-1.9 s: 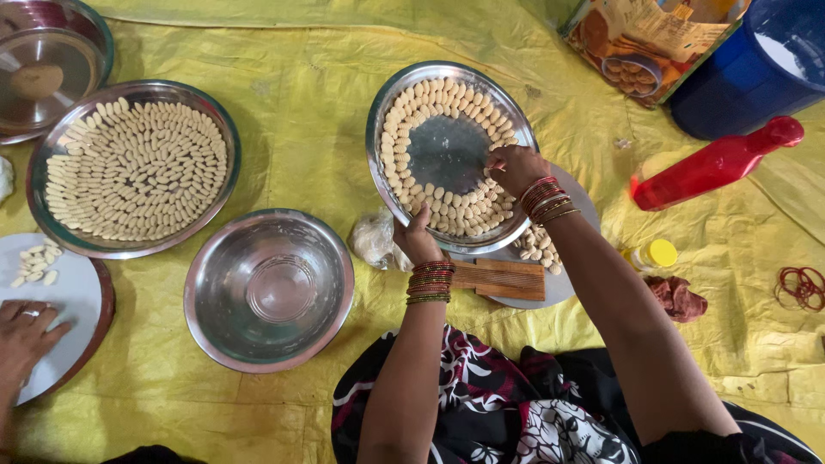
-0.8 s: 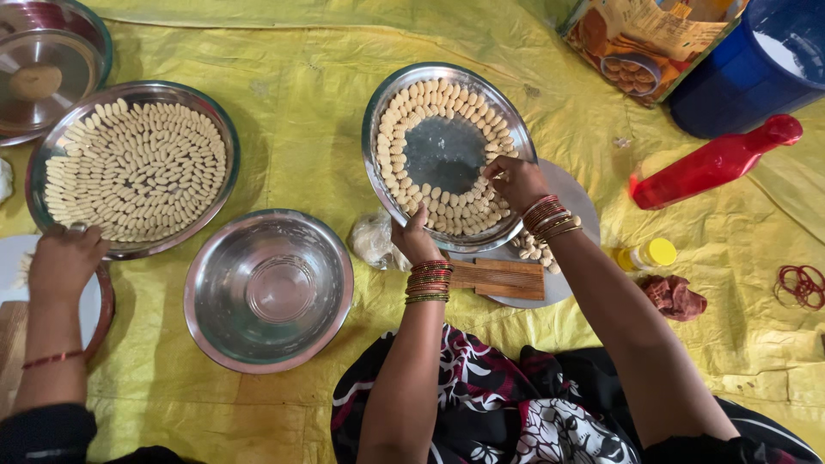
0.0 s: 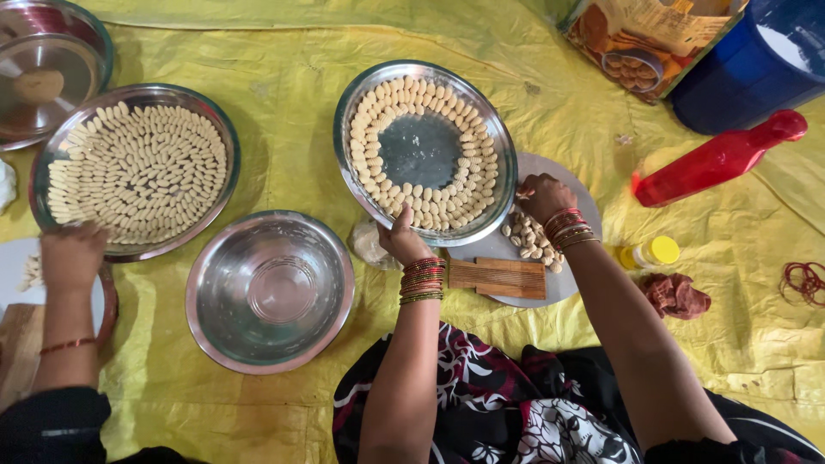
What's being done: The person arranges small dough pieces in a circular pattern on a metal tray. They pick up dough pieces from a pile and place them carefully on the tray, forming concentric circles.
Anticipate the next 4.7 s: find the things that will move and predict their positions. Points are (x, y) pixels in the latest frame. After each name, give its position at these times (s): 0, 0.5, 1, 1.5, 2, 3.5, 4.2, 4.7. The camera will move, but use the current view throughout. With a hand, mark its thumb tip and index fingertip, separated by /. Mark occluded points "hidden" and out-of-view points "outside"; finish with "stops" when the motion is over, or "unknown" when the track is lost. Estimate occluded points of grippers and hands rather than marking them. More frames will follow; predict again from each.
round steel tray with rings of dough pieces: (425, 153) (436, 154) (461, 158) (460, 159) (451, 157) (462, 158) (472, 164) (471, 162)
small oval dough piece: hidden (527, 189) (498, 163) (493, 168) hidden hidden hidden hidden
small oval dough piece: hidden hidden hidden hidden hidden (533, 146) (510, 148) (515, 156)
left hand: (405, 205)/(388, 196) (413, 204)/(394, 193) (429, 207)/(416, 192) (429, 207)/(415, 192) (420, 204)/(406, 192) (427, 205)/(412, 194) (437, 206)/(422, 193) (436, 206)/(419, 191)
right hand: (517, 200)/(522, 192) (531, 198)/(538, 191) (500, 166)/(501, 157) (500, 171)/(490, 165) (544, 159)/(539, 152) (537, 152)/(540, 142) (526, 152)/(517, 148) (529, 155)/(519, 152)

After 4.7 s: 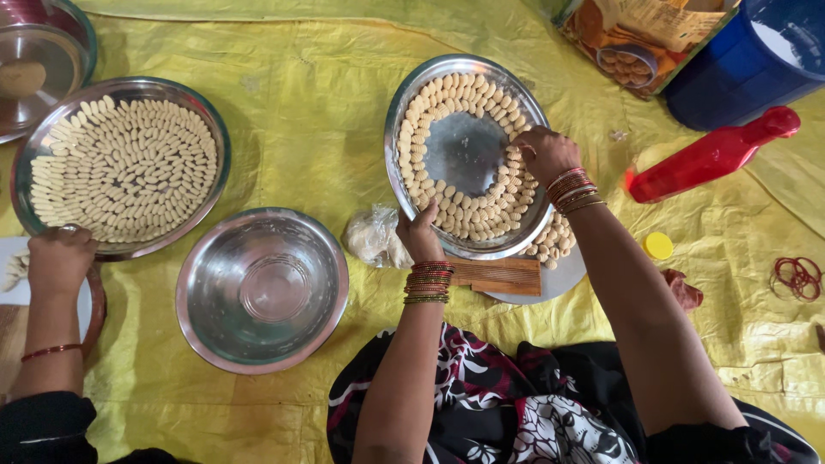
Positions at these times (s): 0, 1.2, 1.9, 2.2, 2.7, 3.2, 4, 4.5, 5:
round steel tray with rings of dough pieces: (468, 156) (447, 151) (482, 164) stops
left hand: (433, 200)/(415, 186) (416, 199)/(399, 187) (435, 204)/(422, 189) stops
right hand: (526, 148)/(515, 145) (556, 173)/(559, 176) (533, 142)/(527, 140) (529, 148)/(525, 149) (527, 160)/(528, 154) (518, 159)/(518, 142) (519, 155)/(522, 142) (532, 150)/(521, 149) (553, 133)/(549, 126)

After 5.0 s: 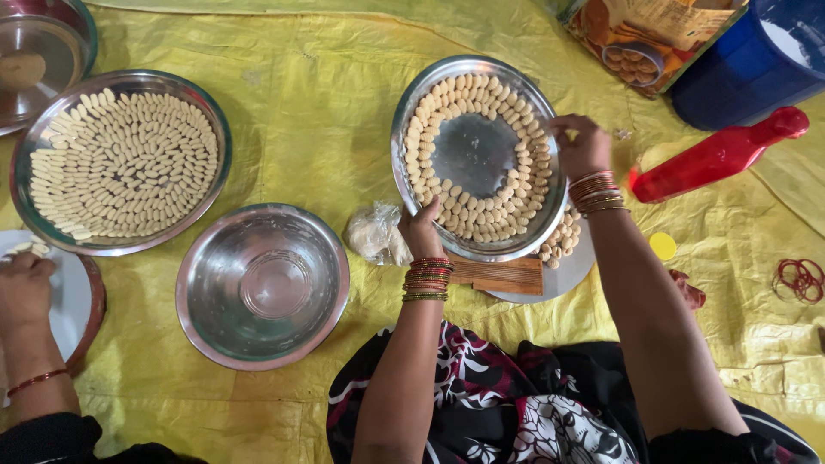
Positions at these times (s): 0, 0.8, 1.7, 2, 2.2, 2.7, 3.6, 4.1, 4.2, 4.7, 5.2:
small oval dough piece: hidden hidden (574, 136) (523, 132) (523, 135) (520, 145) hidden hidden hidden hidden hidden
right hand: (557, 129)/(552, 122) (571, 203)/(571, 195) (573, 140)/(577, 130) (532, 138)/(530, 128) (529, 139)/(526, 131) (527, 145)/(526, 139) (545, 133)/(541, 127) (573, 212)/(578, 206) (572, 214)/(581, 206) (562, 132)/(562, 131) (535, 134)/(530, 133)

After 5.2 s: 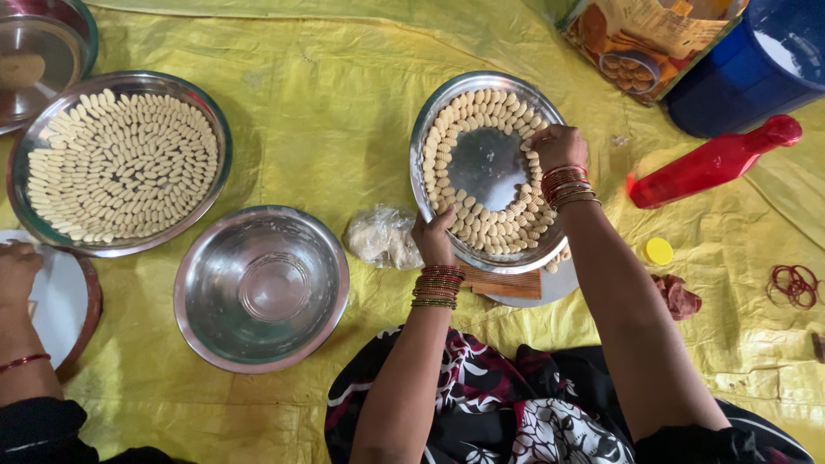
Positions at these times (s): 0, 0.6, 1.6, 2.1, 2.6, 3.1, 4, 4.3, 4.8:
round steel tray with rings of dough pieces: (491, 173) (477, 165) (494, 170) (497, 173) (494, 171) (474, 164) (498, 175) stops
left hand: (450, 208)/(439, 193) (436, 204)/(422, 191) (451, 206)/(439, 192) (454, 211)/(445, 194) (450, 206)/(437, 193) (438, 204)/(420, 189) (455, 210)/(445, 194) stops
right hand: (537, 140)/(532, 138) (589, 156)/(588, 159) (560, 142)/(561, 137) (534, 136)/(529, 131) (569, 139)/(568, 136) (574, 233)/(582, 230) (530, 138)/(530, 131) stops

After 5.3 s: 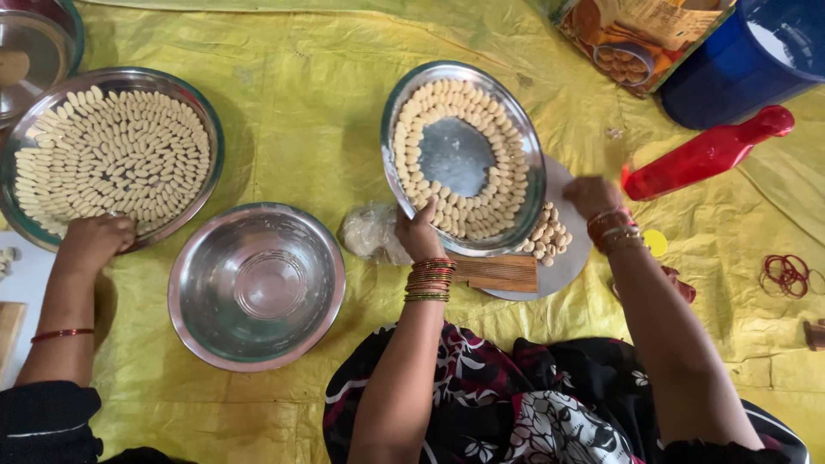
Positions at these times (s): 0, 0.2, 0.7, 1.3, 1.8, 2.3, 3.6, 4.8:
round steel tray with rings of dough pieces: (463, 159) (458, 158) (474, 163) (508, 175) (506, 175) (502, 176) (491, 166) (491, 169)
small oval dough piece: hidden (556, 210) (529, 191) (469, 147) (445, 183) (451, 186) (452, 177) (447, 182)
left hand: (432, 201)/(411, 187) (425, 201)/(409, 187) (436, 202)/(420, 187) (452, 208)/(445, 194) (452, 208)/(444, 193) (451, 208)/(443, 192) (443, 206)/(432, 190) (445, 207)/(436, 191)
right hand: (563, 191)/(564, 194) (557, 215)/(559, 208) (572, 174)/(578, 169) (481, 148)/(478, 137) (466, 185)/(457, 181) (469, 186)/(466, 180) (461, 182)/(455, 172) (458, 182)/(455, 175)

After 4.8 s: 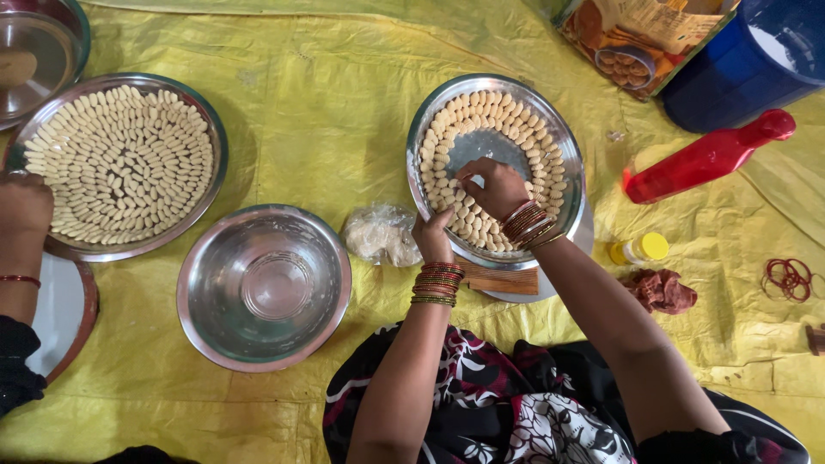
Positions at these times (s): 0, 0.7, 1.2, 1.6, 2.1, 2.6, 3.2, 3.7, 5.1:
round steel tray with rings of dough pieces: (495, 171) (488, 166) (448, 149) (458, 154) (472, 161) (480, 165) (482, 163) (474, 159) (482, 164)
left hand: (448, 208)/(439, 193) (444, 208)/(430, 190) (418, 201)/(401, 190) (428, 204)/(409, 189) (435, 205)/(419, 190) (441, 207)/(424, 190) (445, 206)/(425, 189) (437, 204)/(420, 189) (444, 206)/(428, 191)
right hand: (462, 184)/(459, 177) (509, 166)/(504, 154) (557, 228)/(563, 221) (576, 217)/(574, 215) (556, 224)/(560, 227) (555, 169)/(552, 165) (527, 163)/(525, 161) (583, 201)/(581, 200) (524, 155)/(524, 153)

